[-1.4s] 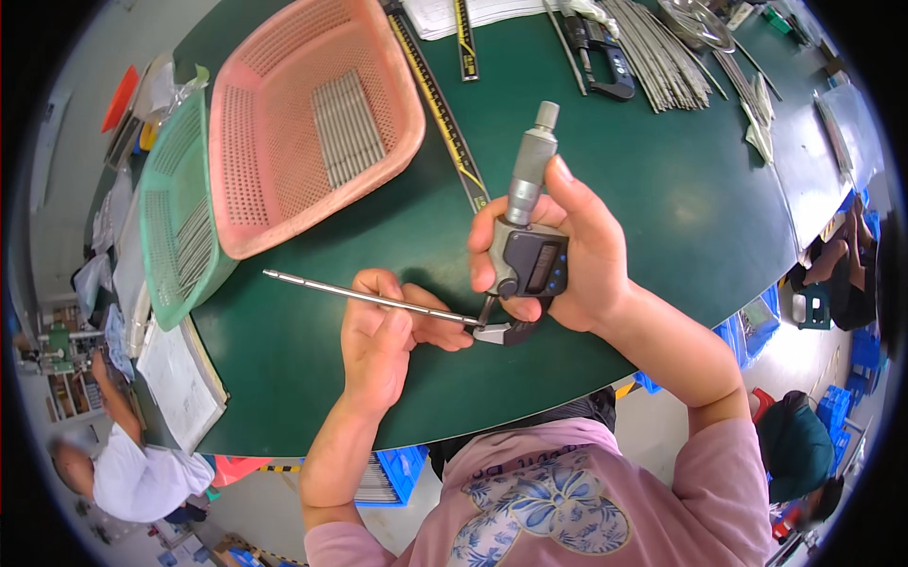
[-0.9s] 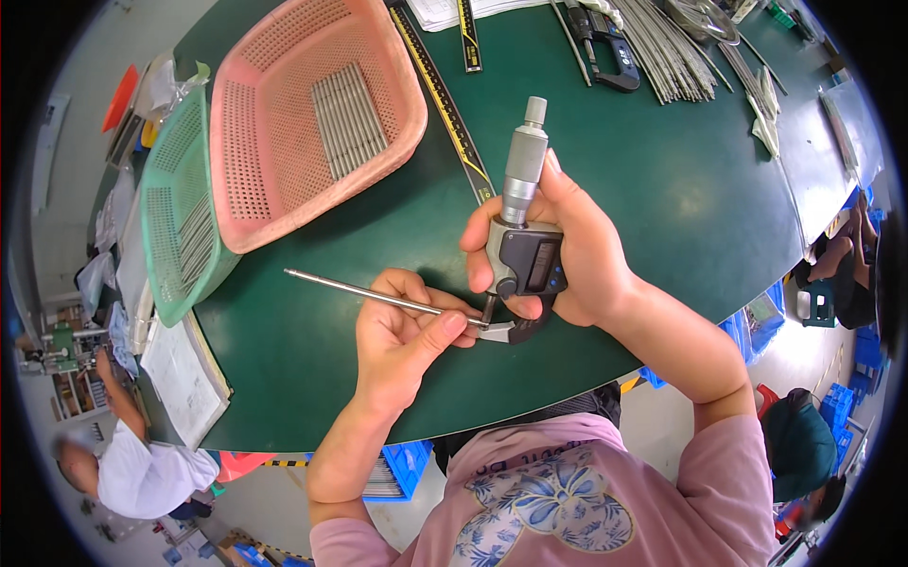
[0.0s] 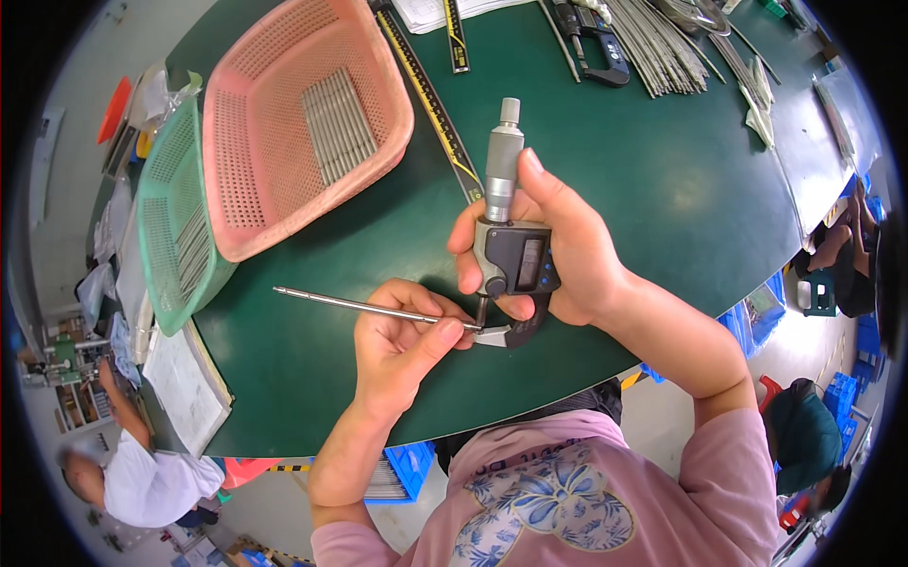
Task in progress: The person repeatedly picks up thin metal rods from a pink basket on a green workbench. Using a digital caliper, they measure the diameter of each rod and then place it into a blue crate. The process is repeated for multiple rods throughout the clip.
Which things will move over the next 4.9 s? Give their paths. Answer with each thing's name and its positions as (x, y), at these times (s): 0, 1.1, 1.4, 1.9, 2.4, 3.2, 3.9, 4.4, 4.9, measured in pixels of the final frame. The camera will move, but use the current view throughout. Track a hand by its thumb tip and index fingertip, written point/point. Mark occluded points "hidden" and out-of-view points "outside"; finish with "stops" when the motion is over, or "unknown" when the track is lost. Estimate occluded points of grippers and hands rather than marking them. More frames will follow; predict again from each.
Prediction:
digital micrometer: (505, 238) (499, 229) (511, 210) (492, 228) (511, 229) (509, 244) stops
thin metal rod: (377, 309) (362, 284) (413, 292) (380, 301) (350, 311) (371, 324) (374, 322) (379, 335) (372, 324)
left hand: (454, 324)/(431, 309) (391, 343)/(392, 312) (409, 371)/(429, 334) (293, 432)/(342, 277) (413, 302)/(421, 291) (459, 337)/(464, 324) (462, 339)/(454, 325) (469, 350)/(457, 330) (462, 339)/(449, 325)
right hand: (533, 146)/(464, 246) (488, 195)/(448, 231) (470, 213)/(472, 216) (459, 248)/(463, 244) (515, 172)/(465, 235) (529, 153)/(470, 253) (533, 148)/(466, 255) (521, 153)/(467, 261) (530, 149)/(462, 253)

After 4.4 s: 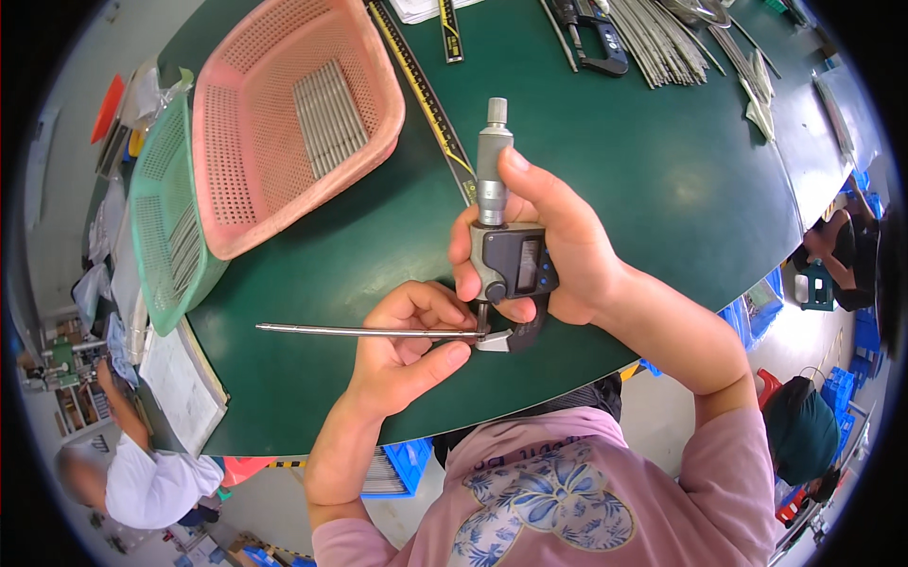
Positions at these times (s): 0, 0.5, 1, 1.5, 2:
left hand: (464, 346)/(451, 326) (457, 334)/(443, 320) (453, 326)/(447, 317) (451, 339)/(439, 320) (456, 347)/(442, 323)

